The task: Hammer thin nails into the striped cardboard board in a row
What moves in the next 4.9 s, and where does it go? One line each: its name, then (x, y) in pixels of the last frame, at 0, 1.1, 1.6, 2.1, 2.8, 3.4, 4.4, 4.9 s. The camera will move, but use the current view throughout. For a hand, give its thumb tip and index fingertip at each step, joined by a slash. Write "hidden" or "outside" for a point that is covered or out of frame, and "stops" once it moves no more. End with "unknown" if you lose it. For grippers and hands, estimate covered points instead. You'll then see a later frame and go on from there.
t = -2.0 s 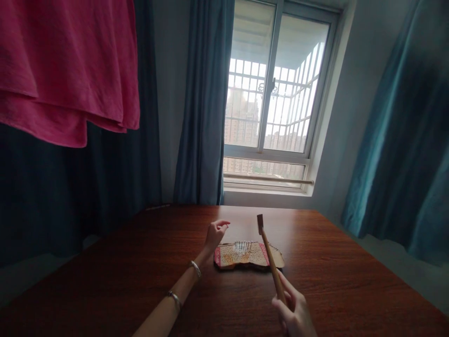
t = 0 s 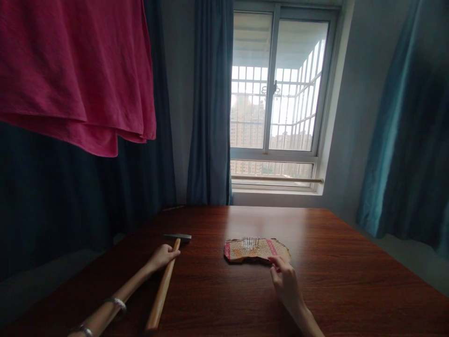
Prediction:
striped cardboard board: (257, 250) (256, 250) (252, 249) (255, 247) (255, 247) (256, 245) (258, 245) (271, 244)
left hand: (181, 252)/(171, 258) (178, 254)/(171, 257) (233, 264)/(233, 251) (240, 254)/(242, 253) (239, 254)/(241, 252) (241, 250)/(242, 251) (242, 249)/(244, 250) (247, 253)/(252, 246)
right hand: (274, 267)/(268, 260) (280, 252)/(275, 246) (265, 261)/(265, 244) (264, 261)/(264, 244) (267, 254)/(264, 243) (265, 251)/(261, 246) (265, 252)/(259, 245) (278, 251)/(272, 245)

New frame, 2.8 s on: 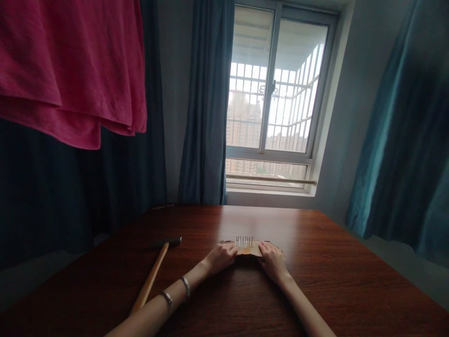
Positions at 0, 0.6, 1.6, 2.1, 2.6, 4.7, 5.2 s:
striped cardboard board: (249, 249) (249, 247) (252, 247) (266, 247) (349, 256) hidden hidden
left hand: (232, 257)/(234, 255) (234, 252)/(235, 253) (236, 252)/(238, 253) (241, 256)/(246, 248) (237, 260)/(242, 253) (228, 264)/(232, 252) (227, 265)/(232, 252)
right hand: (261, 256)/(258, 245) (259, 254)/(255, 249) (259, 255)/(254, 247) (273, 254)/(266, 247) (352, 263)/(346, 260) unknown

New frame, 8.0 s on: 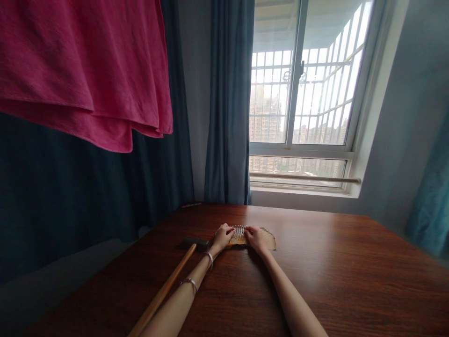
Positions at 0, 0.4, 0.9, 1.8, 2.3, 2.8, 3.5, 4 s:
thin metal nail: hidden hidden hidden (230, 226) (232, 262) (228, 276) stops
left hand: (234, 230)/(235, 232) (235, 230)/(234, 235) (235, 232)/(234, 237) (234, 231)/(232, 235) (232, 268)/(227, 266) (239, 240)/(234, 241) (239, 233)/(241, 233) (240, 232)/(241, 232)
right hand: (245, 231)/(245, 227) (244, 231)/(245, 227) (244, 232)/(245, 228) (245, 232)/(245, 229) (245, 232)/(245, 229) (245, 233)/(245, 230) (247, 228)/(247, 226) (240, 250)/(239, 250)

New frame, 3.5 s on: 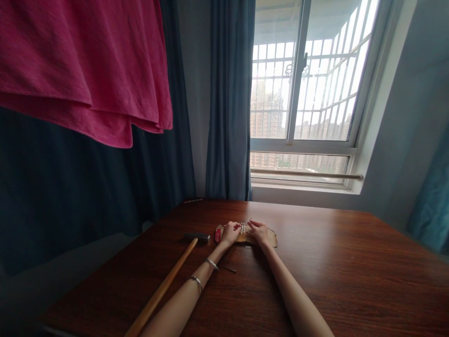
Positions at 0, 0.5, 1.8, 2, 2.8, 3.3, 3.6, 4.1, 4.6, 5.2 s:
thin metal nail: (229, 270) (229, 270) (229, 270) (229, 270) (229, 270) (229, 270) (229, 270) (229, 270) (217, 295) (213, 245)
thin metal nail: (250, 222) hidden (240, 259) (240, 259) (240, 259) (240, 259) (240, 259) (240, 259) hidden hidden
thin metal nail: hidden hidden hidden hidden hidden (238, 226) (237, 226) (231, 221) hidden hidden
left hand: (240, 228)/(241, 228) (240, 227)/(242, 227) (240, 224)/(241, 225) (240, 222)/(240, 223) (239, 224)/(240, 226) (240, 225)/(241, 228) (240, 225)/(241, 228) (236, 225)/(234, 227) (206, 296)/(198, 287) (211, 258)/(207, 258)
right hand: (248, 223)/(247, 221) (241, 244)/(240, 245) (241, 229)/(242, 225) (242, 229)/(242, 225) (242, 228)/(243, 226) (242, 227)/(243, 225) (245, 223)/(246, 221) (245, 227)/(244, 226) (236, 262)/(236, 263) (222, 259)/(222, 257)

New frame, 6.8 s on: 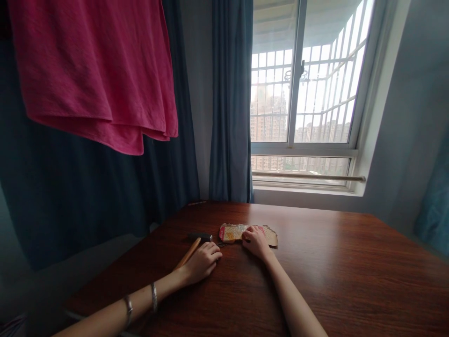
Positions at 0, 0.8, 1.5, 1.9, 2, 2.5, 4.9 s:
striped cardboard board: (248, 235) (281, 234) (298, 248) (296, 250) (293, 249) (289, 249) (290, 252)
left hand: (215, 262)/(223, 259) (250, 271)/(257, 272) (290, 261)/(286, 234) (287, 257)/(283, 239) (285, 257)/(281, 239) (282, 258)/(279, 234) unknown
right hand: (244, 240)/(244, 235) (274, 238)/(274, 234) (296, 254)/(290, 250) (295, 258)/(289, 253) (293, 260)/(288, 251) (296, 257)/(297, 240) (300, 252)/(293, 248)

